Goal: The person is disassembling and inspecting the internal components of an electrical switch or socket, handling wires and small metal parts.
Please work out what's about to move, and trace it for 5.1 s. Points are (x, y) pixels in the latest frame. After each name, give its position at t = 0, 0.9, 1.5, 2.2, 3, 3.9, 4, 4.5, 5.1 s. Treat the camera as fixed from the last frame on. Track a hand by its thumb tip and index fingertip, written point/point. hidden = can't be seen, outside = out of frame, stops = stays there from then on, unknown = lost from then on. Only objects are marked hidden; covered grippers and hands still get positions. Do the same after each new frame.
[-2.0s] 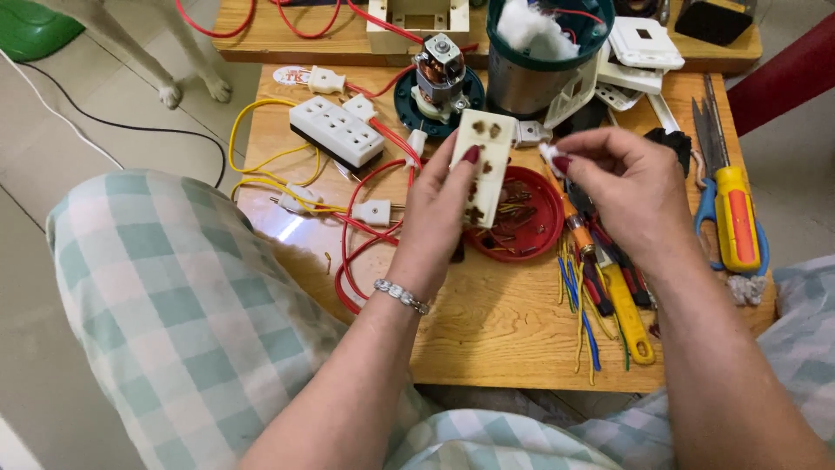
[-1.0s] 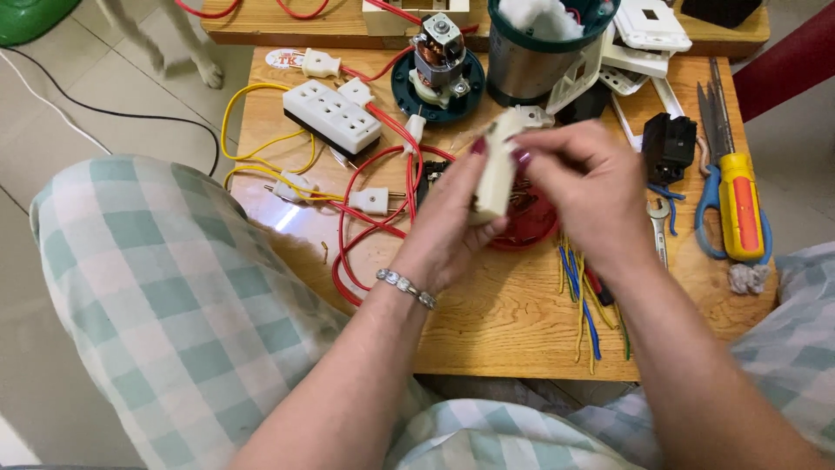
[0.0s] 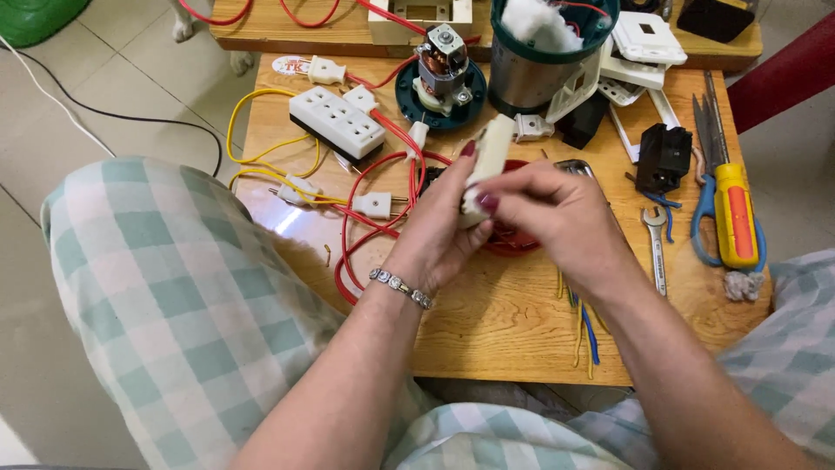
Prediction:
cream plastic socket cover: (487, 168) (508, 186) (520, 176) (511, 169) (507, 177) (514, 190) (516, 196) (523, 190) (508, 201)
small white cotton wad: (474, 201) (541, 140) (567, 122) (551, 136) (545, 146) (542, 158) (545, 162) (551, 167) (536, 186)
left hand: (468, 148)/(494, 170) (491, 160)/(521, 182) (516, 163)/(537, 166) (534, 191)/(513, 143) (538, 204)/(517, 149) (547, 219)/(528, 153) (550, 223)/(529, 155) (531, 197)/(532, 160) (514, 205)/(512, 177)
right hand: (491, 204)/(479, 192) (556, 149)/(553, 137) (586, 124)/(582, 110) (559, 126)/(558, 117) (554, 143)/(554, 143) (543, 152)/(546, 145) (546, 157)/(554, 151) (563, 171)/(560, 162) (542, 191)/(540, 180)

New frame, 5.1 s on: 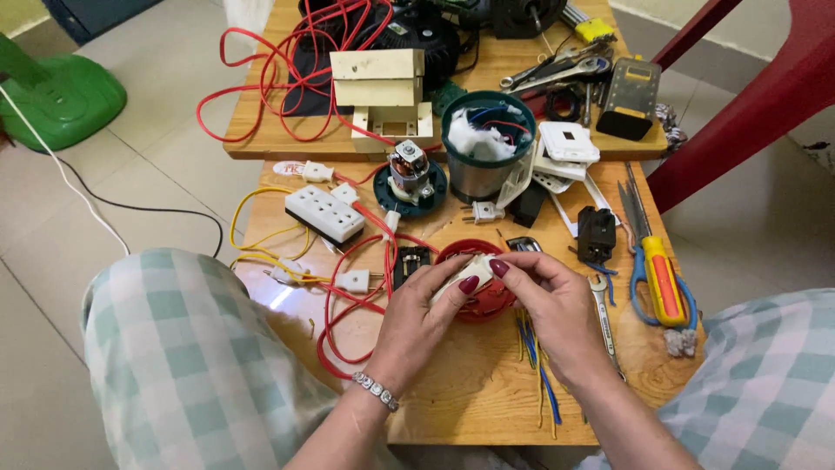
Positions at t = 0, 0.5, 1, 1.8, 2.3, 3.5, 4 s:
cream plastic socket cover: (466, 277) (464, 288) (476, 308) (474, 308) (448, 278) (492, 292) (488, 288)
small white cotton wad: (488, 264) (489, 266) (494, 265) hidden hidden (522, 248) (509, 248)
left hand: (469, 281)/(469, 257) (479, 290)/(472, 261) (462, 273)/(473, 258) (487, 290)/(474, 249) (462, 277)/(433, 239) (494, 315)/(496, 267) (492, 304)/(486, 262)
right hand: (492, 268)/(492, 259) (497, 270)/(494, 263) (494, 270)/(500, 259) (487, 286)/(485, 270) (474, 300)/(469, 290) (535, 248)/(531, 233) (520, 249)/(513, 238)

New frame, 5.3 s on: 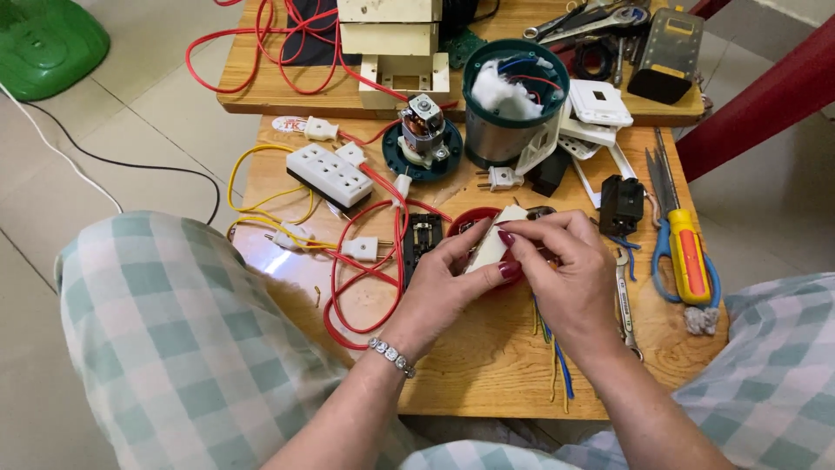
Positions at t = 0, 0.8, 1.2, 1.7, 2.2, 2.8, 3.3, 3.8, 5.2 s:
cream plastic socket cover: (494, 242) (499, 251) (497, 254) (498, 260) (481, 260) (469, 241) (482, 254) (472, 250) (472, 245)
small white cotton wad: hidden (534, 220) (517, 227) (550, 220) (529, 233) (519, 233) (511, 232) (477, 245) (506, 223)
left hand: (515, 271)/(489, 223) (524, 285)/(494, 229) (523, 286)/(493, 233) (506, 279)/(497, 240) (460, 239)/(483, 238) (429, 218)/(446, 217) (465, 241)/(468, 223) (454, 241)/(456, 226) (480, 221)/(494, 241)
right hand: (511, 237)/(506, 223) (534, 227)/(545, 221) (524, 238)/(526, 225) (560, 225)/(554, 215) (536, 230)/(532, 222) (503, 258)/(499, 241) (517, 230)/(516, 219) (487, 251)/(482, 238) (514, 233)/(515, 209)

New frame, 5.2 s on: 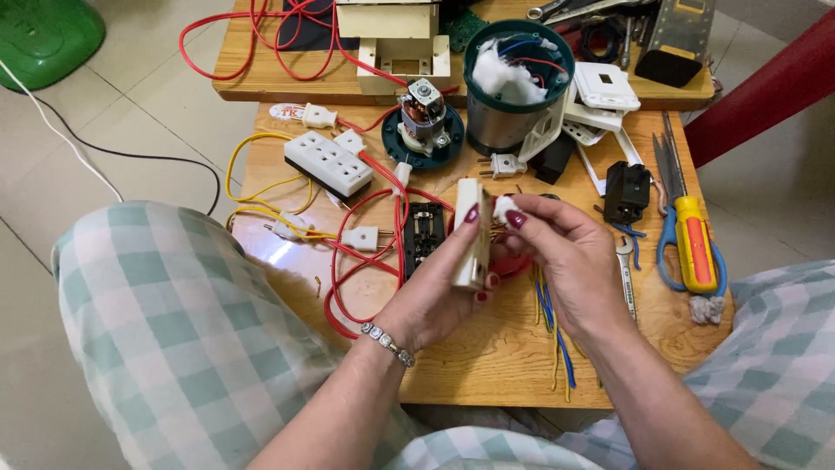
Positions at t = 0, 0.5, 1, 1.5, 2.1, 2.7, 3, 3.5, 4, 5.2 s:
cream plastic socket cover: (471, 234) (486, 236) (491, 253) (452, 217) (386, 191) (390, 197) (391, 202) (393, 208) (383, 217) (383, 217)
black socket base with metal contacts: (424, 239) (424, 239) (424, 239) (424, 239) (424, 239) (424, 239) (417, 246) (433, 241) (474, 237) (475, 227)
small white cotton wad: (505, 210) (502, 207) (496, 213) (452, 247) (506, 232) (465, 250) (459, 238) (485, 227) (548, 224) (501, 206)
left hand: (478, 208)/(493, 229) (467, 200)/(505, 238) (474, 213)/(504, 255) (420, 187)/(453, 208) (393, 184)/(356, 170) (400, 208)/(366, 175) (396, 208)/(367, 173) (390, 188)/(372, 152) (461, 210)/(482, 211) (471, 219)/(471, 195)
right hand: (513, 220)/(514, 196) (514, 217)/(513, 204) (514, 226)/(508, 215) (478, 250)/(467, 241) (518, 239)/(507, 212) (443, 247)/(437, 222) (441, 240)/(437, 232) (458, 227)/(455, 218) (507, 230)/(504, 211) (529, 215)/(528, 195)

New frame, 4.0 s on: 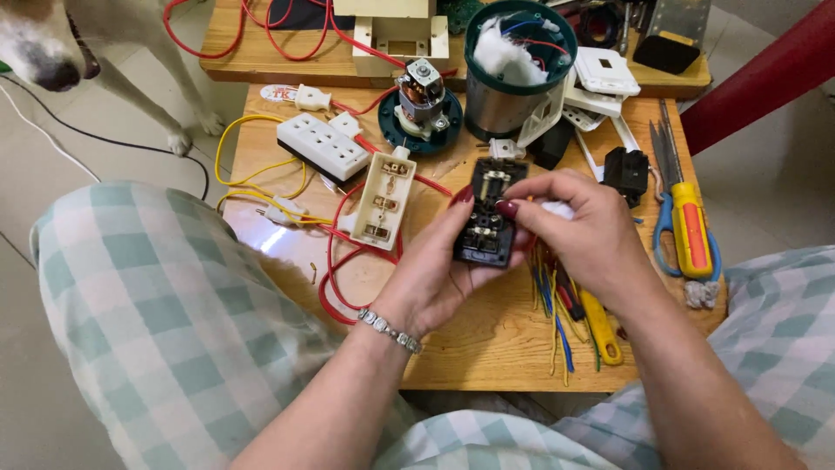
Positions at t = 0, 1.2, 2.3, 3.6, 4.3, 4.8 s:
black socket base with metal contacts: (491, 213) (488, 208) (504, 221) (500, 223) (484, 208) (471, 201)
small white cotton wad: (556, 210) (507, 192) (544, 178) (552, 186) (507, 199) (507, 205)
left hand: (466, 195)/(487, 198) (476, 205)/(475, 182) (487, 212)/(484, 183) (483, 214)/(490, 184) (471, 201)/(466, 171) (455, 196)/(455, 168)
right hand: (514, 216)/(510, 197) (534, 202)/(534, 181) (556, 186)/(551, 172) (568, 194)/(561, 180) (517, 207)/(516, 193) (518, 208)/(519, 195)

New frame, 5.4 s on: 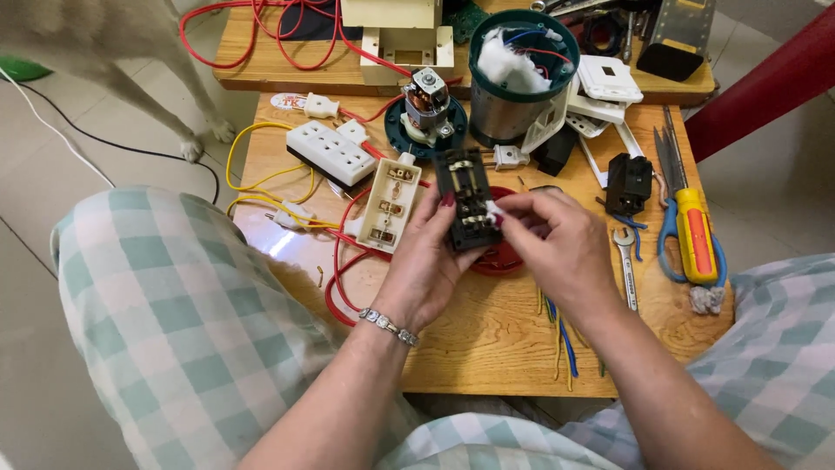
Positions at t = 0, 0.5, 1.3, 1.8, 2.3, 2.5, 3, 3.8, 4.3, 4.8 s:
black socket base with metal contacts: (467, 198) (448, 179) (451, 187) (452, 183) (455, 189) (487, 191) (499, 197) stops
small white cotton wad: (493, 211) (514, 199) (502, 213) (483, 228) (504, 207) (541, 186) (567, 170) (536, 182) (528, 195) (515, 201)
left hand: (450, 196)/(448, 169) (434, 185)/(425, 159) (447, 195)/(438, 172) (446, 197)/(438, 170) (447, 194)/(440, 175) (456, 194)/(450, 177) (452, 196)/(457, 185) (453, 195)/(477, 193) stops
right hand: (505, 223)/(500, 207) (530, 211)/(525, 195) (510, 222)/(512, 213) (493, 234)/(490, 224) (517, 211)/(519, 200) (528, 194)/(532, 181) (553, 180)/(559, 165) (546, 192)/(546, 182) (534, 201)/(533, 188) (523, 211)/(522, 200)

